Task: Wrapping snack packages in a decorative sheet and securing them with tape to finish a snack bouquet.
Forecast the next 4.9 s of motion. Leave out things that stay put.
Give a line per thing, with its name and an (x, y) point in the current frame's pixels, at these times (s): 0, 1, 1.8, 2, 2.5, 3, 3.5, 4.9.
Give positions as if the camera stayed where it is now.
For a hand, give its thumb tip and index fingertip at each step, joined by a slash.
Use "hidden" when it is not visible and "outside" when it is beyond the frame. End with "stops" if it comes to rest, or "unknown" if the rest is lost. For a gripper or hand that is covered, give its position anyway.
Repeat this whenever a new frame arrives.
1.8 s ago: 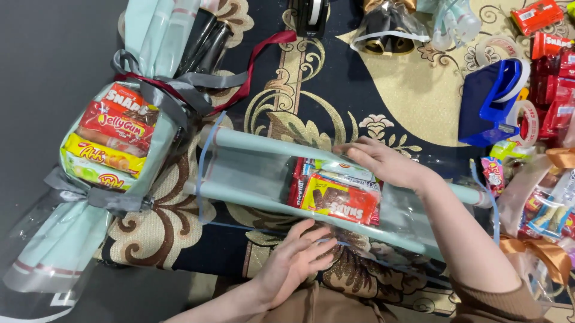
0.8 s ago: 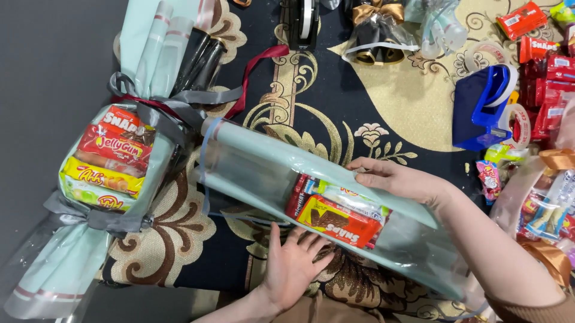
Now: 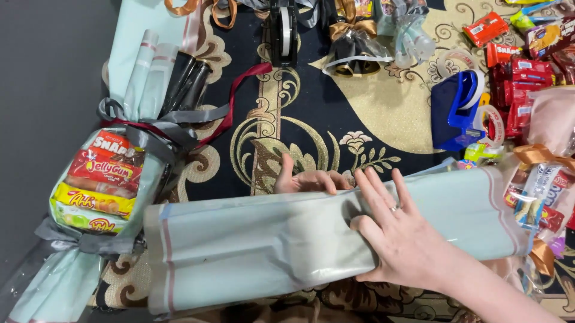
mint wrapping sheet with snack packs: (331, 238) (319, 193) (337, 196) (338, 194) (337, 197) (335, 201) (334, 203) (319, 209)
left hand: (285, 152)/(330, 192) (177, 127)/(203, 134) (334, 234)/(338, 180) (335, 236)/(336, 185) (333, 237)/(334, 192) (334, 242)/(330, 192) (329, 242)/(325, 196) (310, 250)/(310, 201)
right hand: (347, 277)/(360, 223) (342, 226)/(346, 189) (351, 172)/(343, 166) (352, 166)/(346, 162) (349, 172)/(340, 171) (353, 185)/(344, 178) (456, 192)/(448, 184) (457, 187)/(456, 184)

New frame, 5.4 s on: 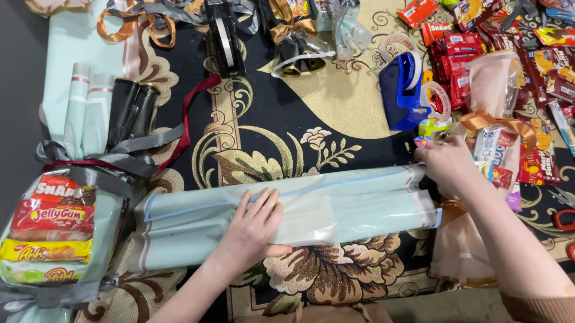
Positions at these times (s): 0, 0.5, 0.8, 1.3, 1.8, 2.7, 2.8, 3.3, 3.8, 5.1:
mint wrapping sheet with snack packs: (291, 214) (296, 194) stops
left hand: (289, 254)/(279, 206) (302, 231)/(287, 187) (302, 237)/(289, 187) (292, 215)/(290, 193) (281, 201)/(285, 202) (290, 229)/(290, 193) (291, 232)/(289, 189) (296, 236)/(290, 194) (291, 237)/(293, 194) (290, 236)/(292, 192)
right hand: (437, 167)/(423, 157) (366, 168)/(364, 164) (321, 218)/(320, 210) (299, 222)/(299, 214) (292, 220)/(299, 214) (296, 211)/(300, 209) (296, 210)/(300, 209) (295, 204)/(301, 172) (420, 104)/(417, 106) (415, 123)/(415, 124)

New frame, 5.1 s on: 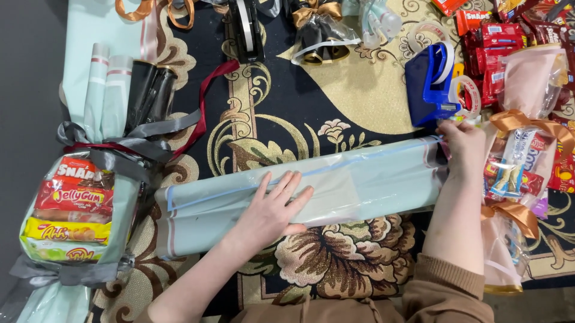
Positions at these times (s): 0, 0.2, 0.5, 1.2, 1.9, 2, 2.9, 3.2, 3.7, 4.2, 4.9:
right hand: (441, 122)/(441, 123) (453, 122)/(453, 119) (379, 152)/(381, 135) (339, 164)/(348, 156) (363, 155)/(359, 148) (412, 126)/(411, 120) (445, 122)/(448, 126) (441, 118)/(442, 121) (422, 113)/(425, 114) (299, 178)/(303, 177) (307, 179)/(307, 174)

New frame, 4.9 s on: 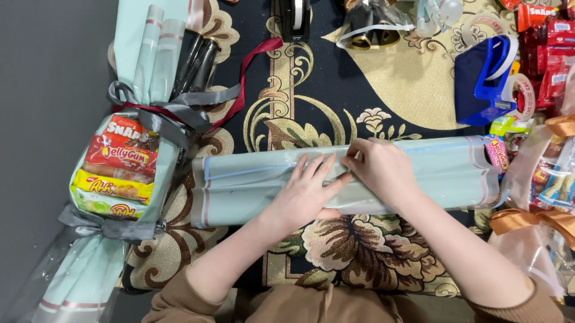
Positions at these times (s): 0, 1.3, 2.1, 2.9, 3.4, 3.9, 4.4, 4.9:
mint wrapping sheet with snack packs: (349, 180) (346, 179) (349, 180) (335, 182) stops
left hand: (341, 214)/(344, 181) (337, 219)/(348, 176) (339, 219)/(343, 180) (279, 171)/(289, 165) (282, 174)/(288, 173) (283, 173)/(296, 160) (285, 173)/(294, 163) (291, 178)/(294, 165)
right hand: (347, 162)/(348, 158) (499, 113)/(502, 119) (361, 158)/(356, 135) (324, 157)/(313, 150) (312, 161)/(302, 156) (309, 163)/(299, 160) (311, 167)/(302, 164) (325, 170)/(310, 167)

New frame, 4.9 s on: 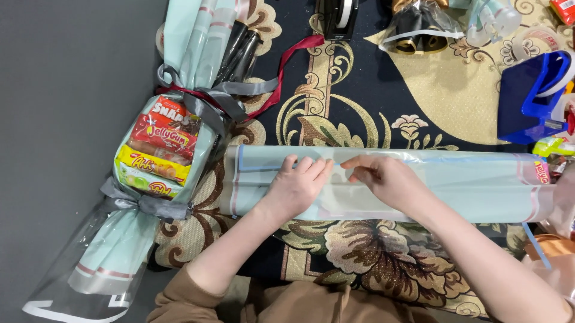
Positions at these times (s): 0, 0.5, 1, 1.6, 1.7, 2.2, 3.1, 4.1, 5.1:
mint wrapping sheet with snack packs: (370, 185) (380, 184) (381, 183) stops
left hand: (323, 176)/(328, 164) (363, 214)/(375, 186) (369, 204)/(385, 190) (356, 212)/(347, 210) (354, 209)/(347, 212) (337, 210)/(331, 210) (366, 199)/(359, 197) (327, 195)/(325, 190) (378, 229)/(386, 202)
right hand: (359, 172)/(343, 168) (368, 251)/(369, 233) (387, 233)/(385, 230) (392, 214)/(389, 209) (391, 212)/(391, 208) (388, 206)/(391, 208) (417, 209)/(419, 205) (388, 212)/(380, 196) (571, 145)/(563, 135)

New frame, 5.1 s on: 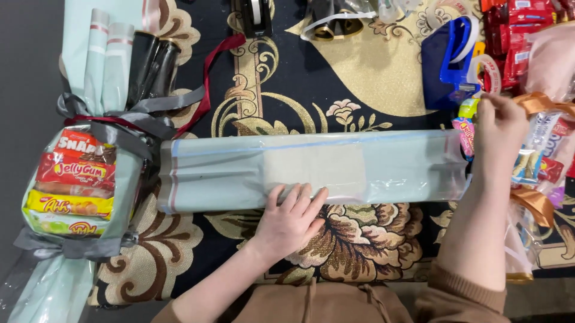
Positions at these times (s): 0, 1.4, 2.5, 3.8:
right hand: (480, 104)/(474, 96) (472, 96)/(465, 95) (498, 102)/(494, 81) (370, 183)/(371, 184)

